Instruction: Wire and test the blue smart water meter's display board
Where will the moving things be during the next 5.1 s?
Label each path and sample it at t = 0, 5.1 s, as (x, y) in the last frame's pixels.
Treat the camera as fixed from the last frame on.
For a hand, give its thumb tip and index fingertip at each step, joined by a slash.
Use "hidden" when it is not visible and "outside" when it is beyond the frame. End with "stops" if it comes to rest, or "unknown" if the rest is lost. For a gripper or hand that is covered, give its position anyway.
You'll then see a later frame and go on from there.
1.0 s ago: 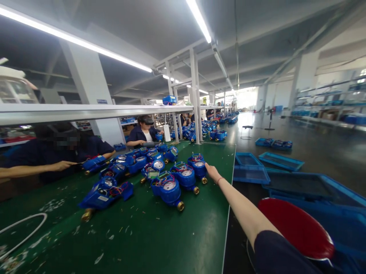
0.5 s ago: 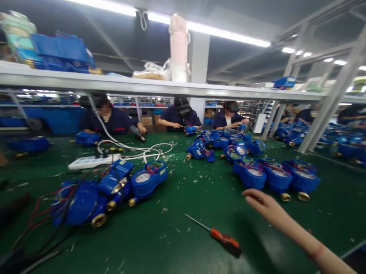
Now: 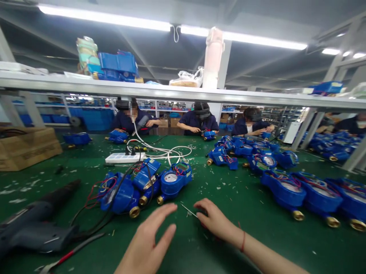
blue water meter with white dial and wires: (174, 180) (156, 183)
left hand: (173, 208)/(174, 196) (167, 245)/(165, 258)
right hand: (197, 215)/(193, 208) (159, 168)/(159, 168)

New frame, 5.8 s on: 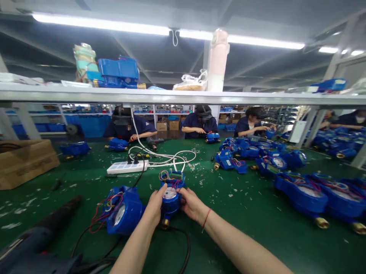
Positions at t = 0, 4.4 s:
right hand: (176, 186)/(174, 188) (224, 221)/(216, 205)

